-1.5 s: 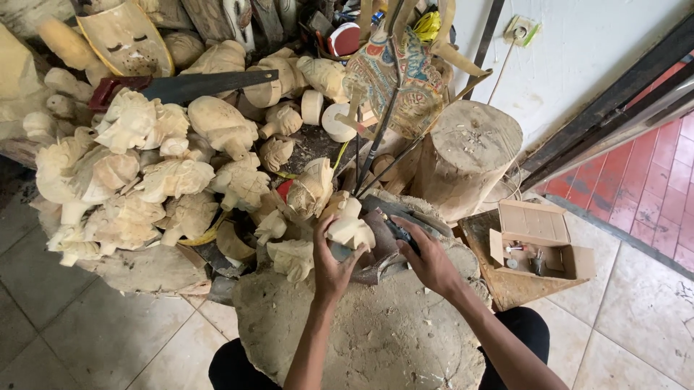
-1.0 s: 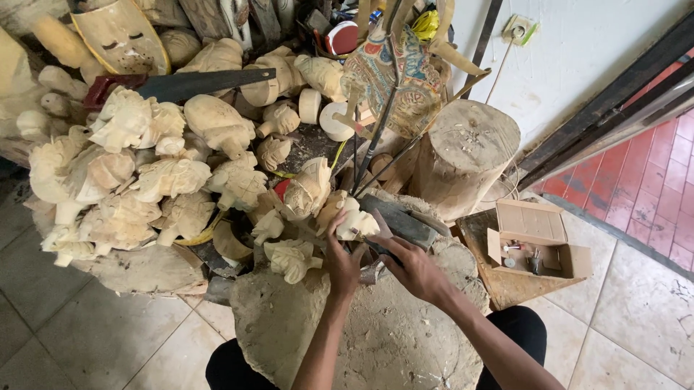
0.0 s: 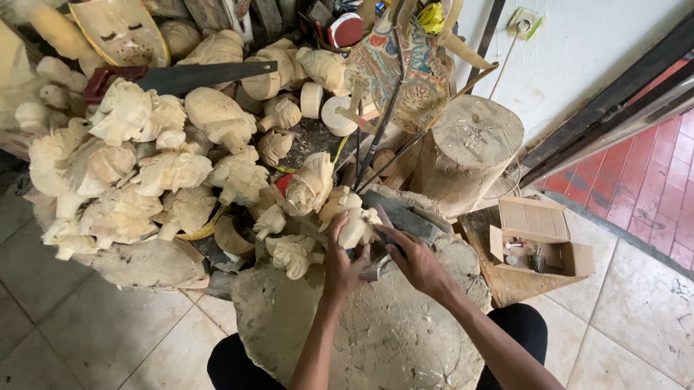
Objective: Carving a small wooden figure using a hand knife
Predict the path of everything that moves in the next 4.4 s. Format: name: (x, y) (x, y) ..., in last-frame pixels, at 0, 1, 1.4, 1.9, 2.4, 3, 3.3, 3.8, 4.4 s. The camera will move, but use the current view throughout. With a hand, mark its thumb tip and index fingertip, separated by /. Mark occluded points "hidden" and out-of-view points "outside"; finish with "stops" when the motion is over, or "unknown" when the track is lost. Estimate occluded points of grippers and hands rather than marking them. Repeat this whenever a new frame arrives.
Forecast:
dark-handled carving knife: (386, 237) (387, 238) (382, 240) (380, 237) (378, 234) (374, 234) (373, 245) (369, 253) (368, 250)
right hand: (387, 251)/(374, 231) (389, 249)/(376, 230) (383, 253)/(368, 232) (382, 249)/(366, 231) (377, 245)/(365, 231) (380, 246)/(361, 230) (375, 253)/(357, 239) stops

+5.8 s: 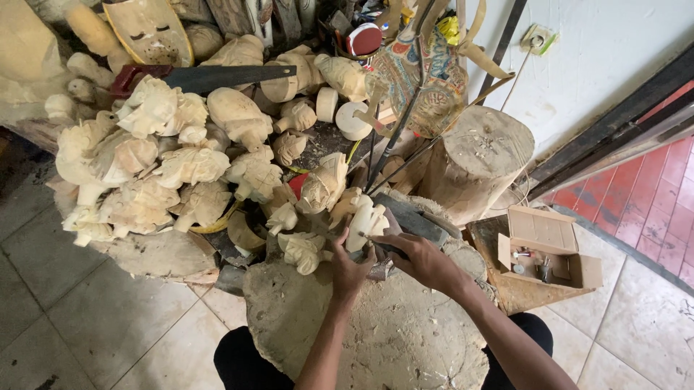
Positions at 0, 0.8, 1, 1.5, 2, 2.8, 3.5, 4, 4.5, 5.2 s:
small pale wooden figure: (365, 223) (365, 224) (363, 225) (362, 226) (363, 227) (364, 220) (363, 224) (357, 218) (373, 219) (371, 208)
dark-handled carving knife: (386, 247) (388, 237) (387, 230) (385, 220) (383, 229) (381, 236) (395, 229) (416, 213) (412, 218) (411, 221)
left hand: (375, 244)/(343, 219) (377, 247)/(347, 224) (376, 250)/(345, 225) (372, 244)/(343, 221) (375, 242)/(345, 219) (373, 246)/(345, 223) (372, 246)/(346, 221) (363, 244)/(339, 214) (393, 234)/(365, 195) (376, 225)/(358, 194)
right hand: (389, 254)/(372, 238) (392, 247)/(373, 231) (393, 244)/(375, 228) (390, 228)/(373, 216) (383, 236)/(366, 225) (381, 244)/(362, 231) (398, 241)/(382, 225) (412, 230)/(410, 199) (408, 234)/(404, 208) (404, 234)/(399, 213)

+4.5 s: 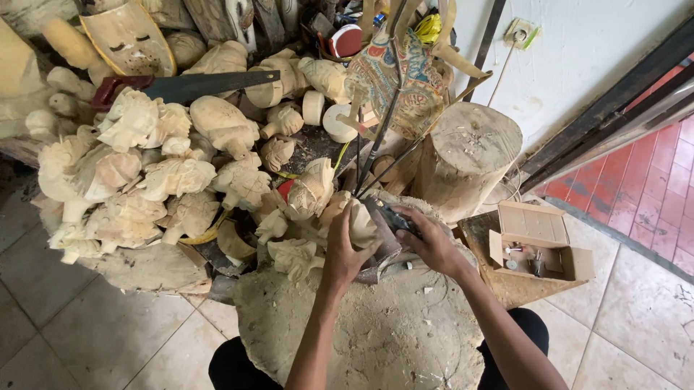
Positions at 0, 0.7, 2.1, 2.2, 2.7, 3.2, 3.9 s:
dark-handled carving knife: (399, 222) (398, 225) (391, 234) (391, 229) (390, 226) (388, 227) (374, 251)
left hand: (381, 239)/(351, 200) (364, 230)/(344, 200) (363, 239)/(337, 222) stops
right hand: (395, 238)/(391, 212) (392, 238)/(386, 217) (385, 240)/(377, 217) (388, 237)/(381, 215) (390, 240)/(380, 218) (388, 241)/(378, 219) (371, 260)/(360, 241)

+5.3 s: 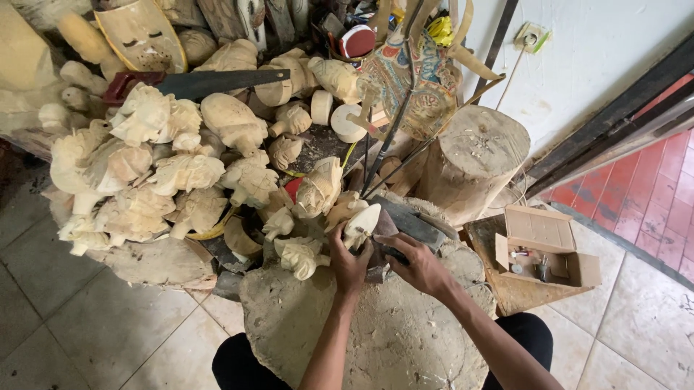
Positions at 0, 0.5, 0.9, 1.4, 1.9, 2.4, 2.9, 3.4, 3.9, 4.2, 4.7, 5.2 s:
small pale wooden figure: (362, 224) (362, 222) (356, 216) (366, 224) (370, 219) (372, 238) (366, 239) (366, 239) (365, 238) (365, 238) (363, 240) (370, 241)
dark-handled carving knife: (389, 250) (395, 240) (399, 236) (403, 242) (408, 237) (405, 251) (398, 251) (396, 250) (397, 247) (394, 246) (398, 243) (403, 238)
left hand: (367, 240)/(344, 223) (369, 236)/(343, 219) (363, 232)/(338, 217) (376, 243)/(362, 215) (379, 237)/(370, 205) (387, 249)/(370, 224) (380, 252)/(362, 228) (381, 249)/(362, 225) (379, 248)/(361, 224) (381, 248)/(361, 223) (380, 251)/(361, 226) (382, 254)/(367, 232)
right hand: (387, 258)/(375, 241) (390, 252)/(383, 229) (397, 251)/(400, 222) (405, 255)/(398, 234) (414, 255)/(408, 232) (412, 267)/(403, 247) (407, 263)/(393, 248) (407, 261)/(391, 246) (407, 259)/(394, 242) (406, 261)/(392, 245) (413, 257)/(397, 240) (415, 248)/(399, 237)

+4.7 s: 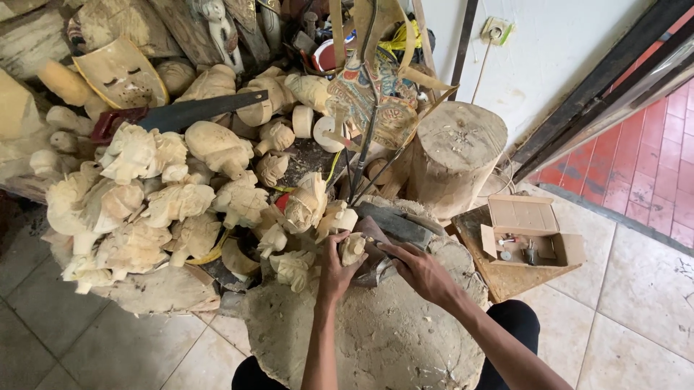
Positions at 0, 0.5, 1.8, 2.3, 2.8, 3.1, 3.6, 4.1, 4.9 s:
small pale wooden figure: (351, 248) (357, 249) (354, 229) (360, 225) (361, 224) (359, 224) stops
dark-handled carving knife: (382, 249) (384, 244) (387, 241) (392, 233) (390, 230) (389, 229) (383, 228) stops
left hand: (367, 257)/(347, 236) (370, 260)/(354, 240) (375, 239)/(349, 217) (373, 240)/(354, 213) (373, 240)/(357, 213) (371, 240)/(355, 212) stops
right hand: (397, 261)/(381, 247) (397, 253)/(382, 244) (396, 256)/(382, 236) (399, 238)/(383, 225) (399, 236)/(380, 225) (399, 235)/(377, 224) (395, 236)/(379, 227) (401, 238)/(387, 234) (394, 239)/(377, 232)

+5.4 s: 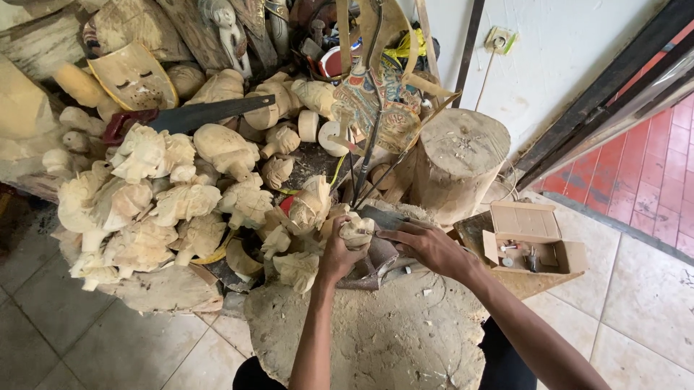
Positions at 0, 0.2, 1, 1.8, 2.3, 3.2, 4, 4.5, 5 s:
right hand: (395, 245)/(377, 235) (396, 247)/(383, 239) (393, 245)/(380, 239) (398, 240)/(382, 235) (402, 240)/(387, 235) (403, 245)/(384, 235) (401, 251)/(384, 236) (402, 244)/(387, 224) (393, 248)/(380, 233)

